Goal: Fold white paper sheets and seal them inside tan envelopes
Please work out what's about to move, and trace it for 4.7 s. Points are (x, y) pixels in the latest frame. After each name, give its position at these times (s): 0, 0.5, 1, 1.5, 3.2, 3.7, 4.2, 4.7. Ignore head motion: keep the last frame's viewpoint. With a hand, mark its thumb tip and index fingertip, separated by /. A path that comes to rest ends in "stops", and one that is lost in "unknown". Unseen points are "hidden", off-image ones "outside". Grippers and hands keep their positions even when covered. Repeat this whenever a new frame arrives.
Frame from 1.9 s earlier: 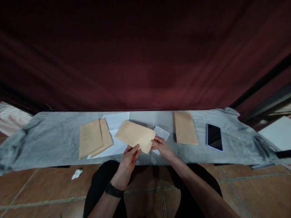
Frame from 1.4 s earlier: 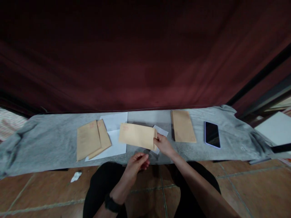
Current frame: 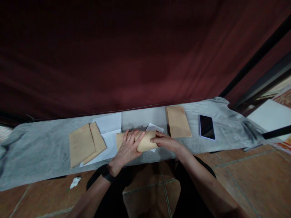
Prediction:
tan envelope: (137, 141) (132, 141) (120, 147) (119, 145) (137, 138) (137, 134) (139, 127) (141, 127)
small folded white paper: (153, 136) (153, 136) (151, 137) (152, 125) hidden hidden hidden hidden
left hand: (139, 149)/(144, 133) (134, 149)/(137, 131) (120, 157)/(123, 137) (121, 155)/(121, 135) (139, 149)/(140, 128) (138, 144)/(140, 126) (144, 140)/(142, 141) (138, 138)/(137, 134)
right hand: (151, 144)/(146, 138) (156, 127)/(152, 131) (156, 134)/(160, 126) (161, 124)/(162, 125) (153, 136)/(150, 136) (151, 134)/(152, 129) unknown

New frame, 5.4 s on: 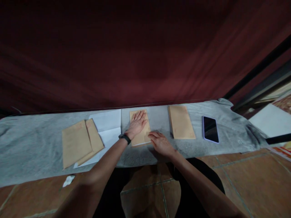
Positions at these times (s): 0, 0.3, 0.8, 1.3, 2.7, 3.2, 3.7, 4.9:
left hand: (146, 121)/(147, 114) (147, 122)/(149, 115) (146, 147)/(148, 136) (140, 145)/(143, 143) (138, 142)/(139, 145) (137, 142)/(138, 143) (142, 150)/(145, 141) (147, 131)/(148, 124)
right hand: (152, 141)/(147, 138) (152, 141)/(147, 138) (153, 143)/(147, 140) (151, 142)/(150, 142) (150, 140)/(149, 141) (142, 155)/(139, 144) (147, 153)/(146, 141) (142, 157)/(143, 144)

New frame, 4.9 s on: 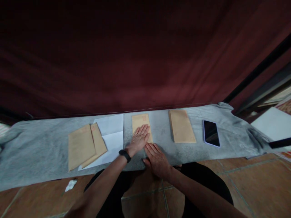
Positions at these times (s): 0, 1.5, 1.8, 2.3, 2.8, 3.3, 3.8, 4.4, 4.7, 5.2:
tan envelope: (142, 128) (142, 130) (143, 126) (149, 129) (144, 131) stops
left hand: (148, 135)/(149, 127) (137, 146)/(131, 138) (144, 141)/(141, 133) (148, 142)/(145, 138) (138, 146)/(136, 139) (150, 129)/(150, 122) (151, 132)/(152, 125) (154, 159)/(155, 147) (150, 164)/(149, 150) (145, 164)/(143, 152)
right hand: (144, 160)/(144, 148) (145, 154)/(142, 146) (149, 146)/(146, 139) (152, 143)/(151, 145) (150, 158)/(147, 147) (148, 160)/(147, 147) (156, 152)/(149, 148) (156, 144)/(152, 143) (151, 154)/(148, 145) (153, 157)/(151, 147)

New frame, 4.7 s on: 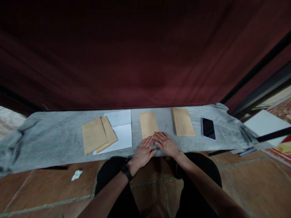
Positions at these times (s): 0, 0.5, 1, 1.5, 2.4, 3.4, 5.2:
tan envelope: (149, 125) (149, 126) (149, 126) (149, 126) (158, 121) (182, 121) (183, 121)
left hand: (155, 151)/(154, 141) (151, 151)/(149, 141) (149, 151)/(148, 141) (152, 152)/(151, 142) (149, 142)/(147, 136) (131, 141)/(127, 133) (131, 143)/(133, 142)
right hand: (156, 143)/(153, 136) (158, 146)/(156, 138) (158, 145)/(157, 137) (159, 144)/(158, 137) (168, 129)/(171, 131) (188, 135)/(191, 133) (135, 127)/(129, 130)

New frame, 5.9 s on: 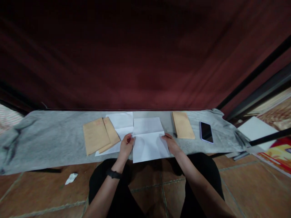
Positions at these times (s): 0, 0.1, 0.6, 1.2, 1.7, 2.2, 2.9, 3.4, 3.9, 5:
creased white paper sheet: (149, 134) (149, 133) (152, 131) (154, 132) (154, 131) (154, 131) (154, 132) (154, 132) (152, 130) (153, 138)
left hand: (135, 137)/(132, 135) (137, 137)/(134, 134) (141, 133)/(137, 126) (151, 133)/(151, 127) (149, 134)/(146, 126) (154, 133)/(153, 126) (152, 134)/(151, 128) (142, 128)/(141, 124) (146, 120)/(143, 120) (136, 151)/(145, 149)
right hand: (162, 136)/(162, 136) (162, 134)/(163, 134) (166, 128)/(165, 130) (158, 134)/(156, 128) (159, 132)/(161, 126) (162, 132)/(164, 125) (157, 134)/(156, 128) (165, 128)/(166, 123) unknown

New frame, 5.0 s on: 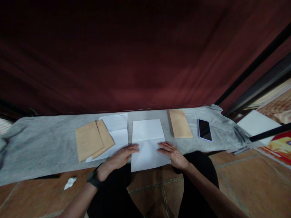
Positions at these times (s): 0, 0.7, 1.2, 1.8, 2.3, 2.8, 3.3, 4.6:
creased white paper sheet: (149, 140) (149, 140) (149, 140) (149, 138) (149, 138) (148, 130) (149, 139) (149, 131)
left hand: (131, 155)/(140, 152) (157, 140)/(159, 133) (131, 147)/(140, 141) (136, 150)/(141, 143) (137, 148)/(138, 150) (136, 132)/(134, 137) (139, 150)/(143, 148) (138, 130)/(134, 134)
right hand: (166, 158)/(158, 152) (167, 161)/(158, 153) (165, 157)/(160, 150) (164, 146)/(159, 141) (162, 150)/(158, 148) (161, 132)/(160, 134) (161, 151)/(155, 147) (161, 131)/(164, 125)

